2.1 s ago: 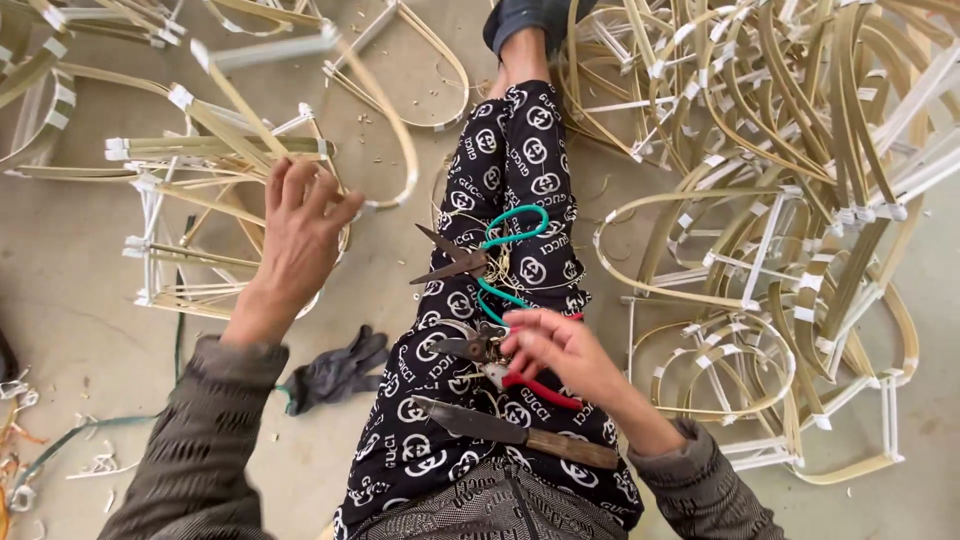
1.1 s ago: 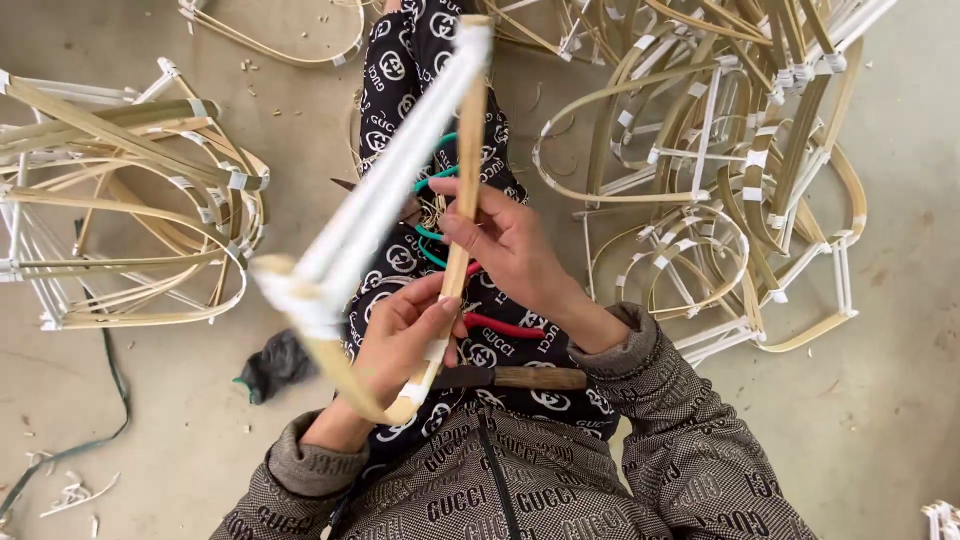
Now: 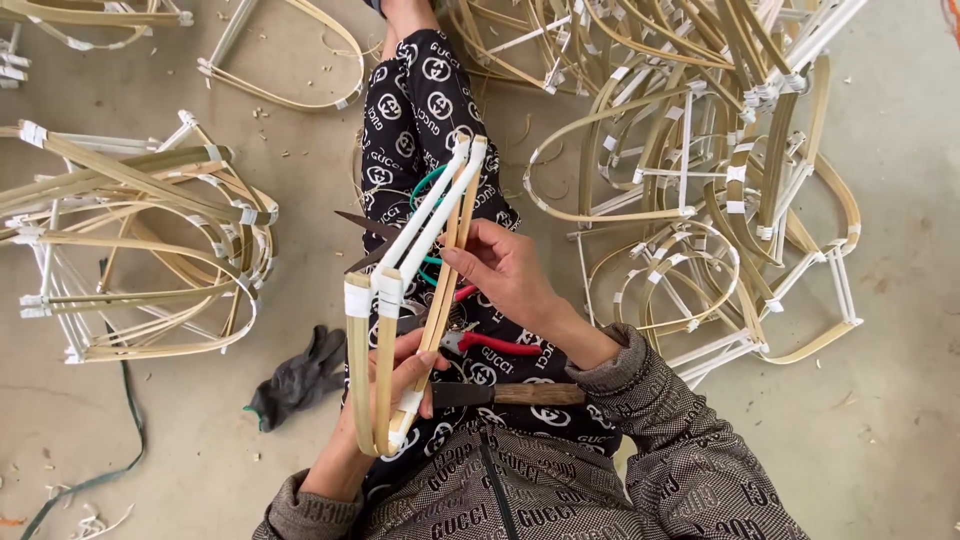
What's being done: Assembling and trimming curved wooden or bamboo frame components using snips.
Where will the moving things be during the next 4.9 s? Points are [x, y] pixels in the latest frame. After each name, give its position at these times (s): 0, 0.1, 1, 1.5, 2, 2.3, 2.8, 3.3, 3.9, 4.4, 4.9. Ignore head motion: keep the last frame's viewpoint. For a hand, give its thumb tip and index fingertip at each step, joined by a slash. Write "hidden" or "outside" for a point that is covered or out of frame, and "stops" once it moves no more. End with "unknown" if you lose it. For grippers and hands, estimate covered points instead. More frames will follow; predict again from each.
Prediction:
U-shaped bamboo frame with white crossbars: [408, 300] [413, 305] [404, 307] [395, 263] [320, 359] [237, 382] [313, 464] [420, 466] [421, 453] [432, 458] [405, 462]
left hand: [431, 353]/[444, 333] [432, 355]/[444, 334] [409, 343]/[416, 316] [276, 266]/[234, 221] [261, 257]/[275, 224] [256, 256]/[272, 229] [352, 343]/[363, 304] [387, 344]/[401, 321] [392, 348]/[408, 316] [399, 351]/[416, 331] [382, 333]/[397, 311]
right hand: [449, 255]/[442, 243] [450, 254]/[442, 243] [449, 250]/[441, 244] [473, 268]/[477, 249] [433, 453]/[434, 400] [450, 340]/[445, 302] [476, 340]/[443, 287] [486, 329]/[451, 279] [457, 379]/[443, 292] [477, 341]/[466, 309] [462, 334]/[441, 284]

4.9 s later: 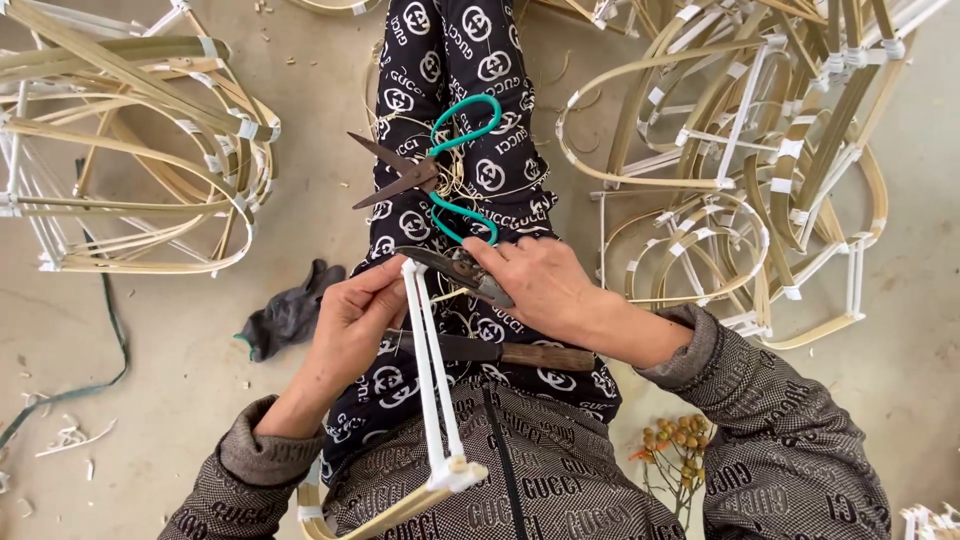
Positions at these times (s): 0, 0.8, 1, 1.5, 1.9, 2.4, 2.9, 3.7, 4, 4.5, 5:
U-shaped bamboo frame with white crossbars: [420, 420] [244, 280] [164, 276] [340, 123] [321, 182] [435, 268] [444, 255] [458, 332] [446, 283] [520, 352] [468, 399]
red-handled pruning shears: [477, 278] [491, 212] [474, 213] stops
wooden-handled knife: [495, 353] [495, 353] [495, 353] [466, 362] [481, 328] [502, 284] [541, 296] [546, 348] [560, 345] [489, 405] [540, 394]
left hand: [405, 285]/[422, 264] [228, 175]/[240, 161] [193, 158]/[212, 139] [163, 137]/[147, 79] [282, 216]/[274, 172] [407, 313]/[422, 218] [371, 265]/[392, 227] [412, 325]/[434, 321] [415, 349]/[438, 344] [429, 360]/[450, 344] [386, 427]/[402, 416]
right hand: [488, 296]/[473, 240] [491, 260]/[481, 170] [457, 310]/[441, 253] [464, 376]/[452, 349] unknown

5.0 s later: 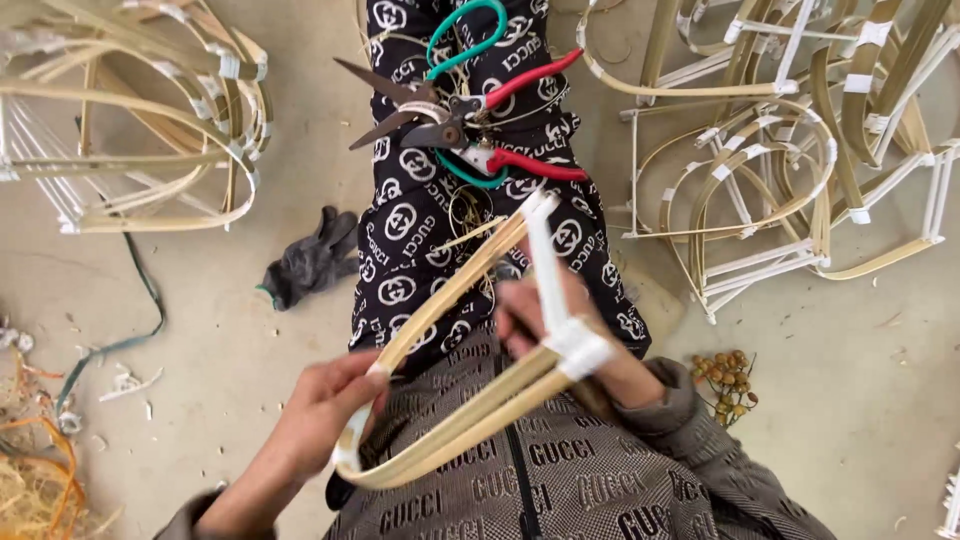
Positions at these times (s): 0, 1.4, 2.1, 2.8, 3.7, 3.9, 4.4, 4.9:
U-shaped bamboo frame with white crossbars: [473, 345] [566, 372] [527, 388] [507, 408] [485, 435] [450, 452] [481, 438] [438, 464]
wooden-handled knife: [547, 348] [480, 385] [517, 350] [508, 350] [479, 386] [505, 378] [483, 388] [500, 378]
left hand: [387, 377]/[405, 362] [419, 365]/[450, 344] [404, 351]/[435, 346] [394, 382]/[418, 385] [377, 395]/[403, 389] [360, 421]/[387, 414] [376, 401]/[402, 384] [341, 438]/[367, 427]
right hand: [501, 291]/[495, 239] [466, 351]/[446, 326] [499, 302]/[490, 256] [494, 313]/[485, 288] [468, 362]/[455, 324] [486, 337]/[478, 339] [464, 356]/[463, 329] [481, 333]/[471, 334]

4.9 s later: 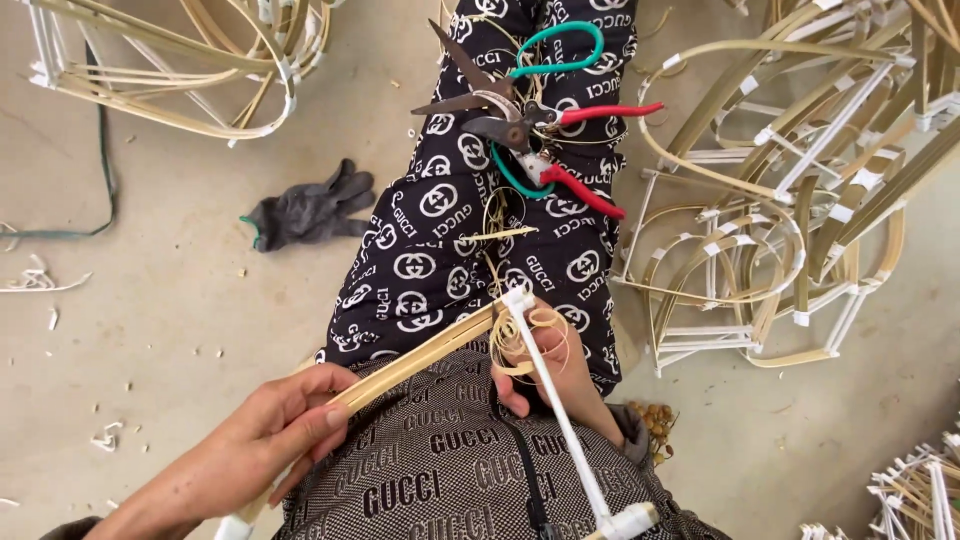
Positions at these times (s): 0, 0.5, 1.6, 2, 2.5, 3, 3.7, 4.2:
U-shaped bamboo frame with white crossbars: [435, 457] [406, 396] [288, 141] [280, 2] [471, 307] [397, 218] [435, 242] [443, 213]
wooden-handled knife: [525, 390] [560, 393] [591, 279] [546, 358] [638, 292] [648, 277] [589, 314] [607, 312]
bunch of curly bamboo shavings: [525, 339] [498, 289] [539, 56] stops
left hand: [343, 407]/[366, 400] [351, 358]/[361, 361] [358, 205]/[367, 190] [396, 127]/[381, 107] [374, 194]/[421, 213] [397, 254]/[409, 254] [408, 231]/[434, 224] [408, 258]/[442, 260]
right hand: [512, 340]/[500, 338] [491, 331]/[505, 287] [540, 187]/[569, 114] [494, 277]/[478, 197] [628, 199]/[579, 207] [632, 165]/[585, 154] [551, 222]/[504, 192] [582, 219]/[527, 176]

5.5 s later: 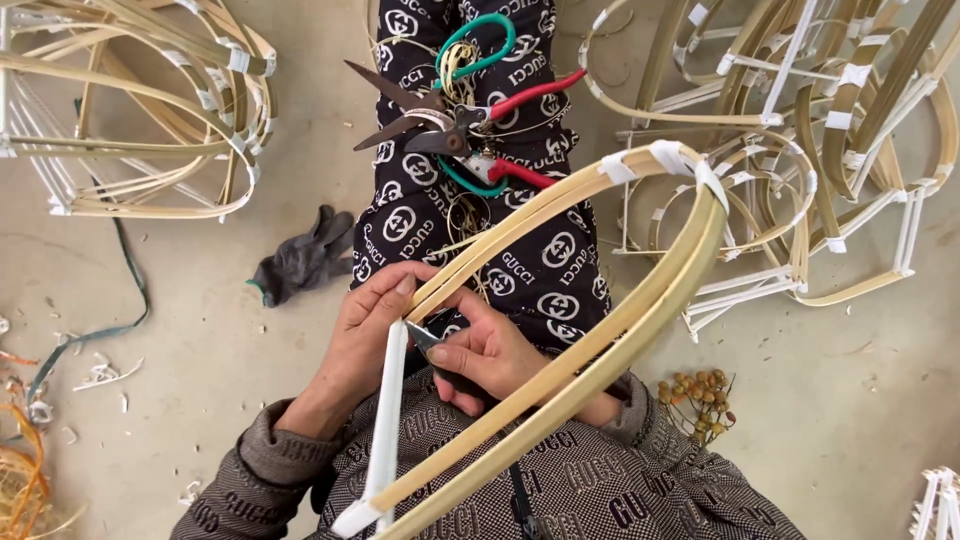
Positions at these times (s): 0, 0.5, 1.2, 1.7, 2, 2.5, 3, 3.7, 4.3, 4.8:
U-shaped bamboo frame with white crossbars: [540, 337] [605, 337] [605, 348] [549, 385] [594, 353] [586, 354] [552, 378] [545, 392] [583, 393] [570, 402]
wooden-handled knife: [473, 382] [475, 373] [476, 383] [513, 362] [452, 388] [484, 384] [521, 362] [518, 351] [467, 400] [470, 394]
left hand: [406, 283]/[432, 278] [410, 272]/[437, 268] [401, 288]/[431, 287] [387, 328]/[414, 328] [396, 300]/[424, 300] [393, 309]/[421, 309] [381, 336]/[410, 335] [380, 353]/[407, 353] [393, 337]/[423, 343] [385, 345]/[415, 346]
right hand: [439, 354]/[426, 289] [448, 342]/[428, 292] [455, 342]/[441, 281] [483, 320]/[467, 298] [432, 363]/[418, 294] [459, 336]/[446, 292] [480, 316]/[463, 299] [488, 312]/[477, 290] [450, 370]/[432, 335] [451, 361]/[439, 325]

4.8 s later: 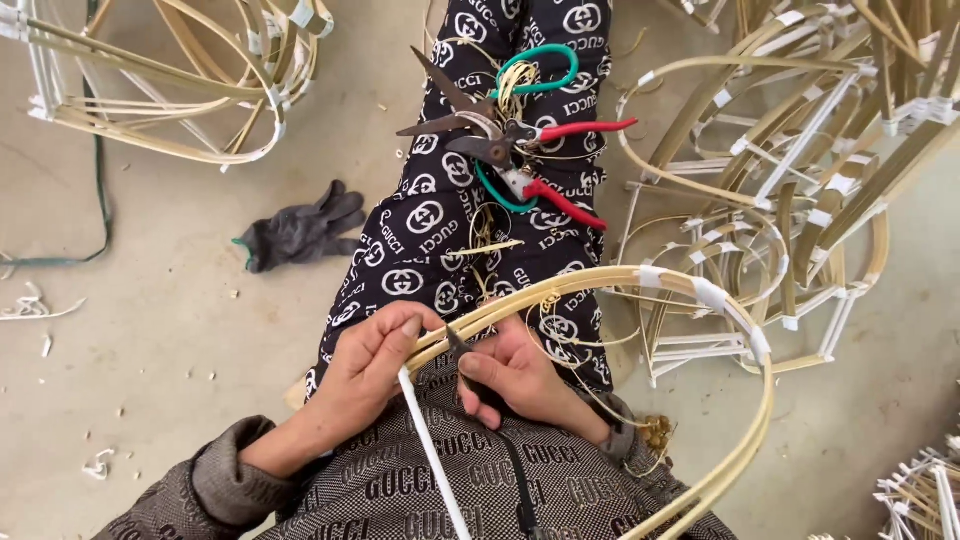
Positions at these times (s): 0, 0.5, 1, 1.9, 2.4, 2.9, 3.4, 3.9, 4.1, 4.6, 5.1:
U-shaped bamboo frame with white crossbars: [585, 420] [499, 422] [439, 364] [421, 371] [345, 291] [391, 286] [414, 276] [446, 134] [470, 153] [460, 165] outside
wooden-handled knife: [485, 393] [508, 375] [522, 396] [493, 338] [594, 325] [502, 334] [512, 341] stops
bunch of curly bamboo shavings: [552, 327] [552, 327] [529, 309] [517, 267] [579, 169] [563, 205] stops
left hand: [412, 326]/[437, 334] [355, 366]/[382, 375] [421, 337]/[446, 329] [413, 353]/[434, 343] [374, 314]/[397, 310] [382, 300]/[403, 280] [411, 316]/[427, 310] [410, 268]/[477, 299] [441, 298]/[502, 317] [455, 323]/[511, 319] [292, 132]/[298, 101]
right hand: [471, 357]/[463, 318] [492, 331]/[482, 320] [474, 323]/[465, 307] [484, 338]/[506, 280] [562, 256]/[559, 189] [464, 332]/[470, 240] [526, 255]/[549, 178] [540, 200]/[521, 187] [529, 213]/[508, 203] [524, 225]/[499, 215] [921, 188]/[922, 145]

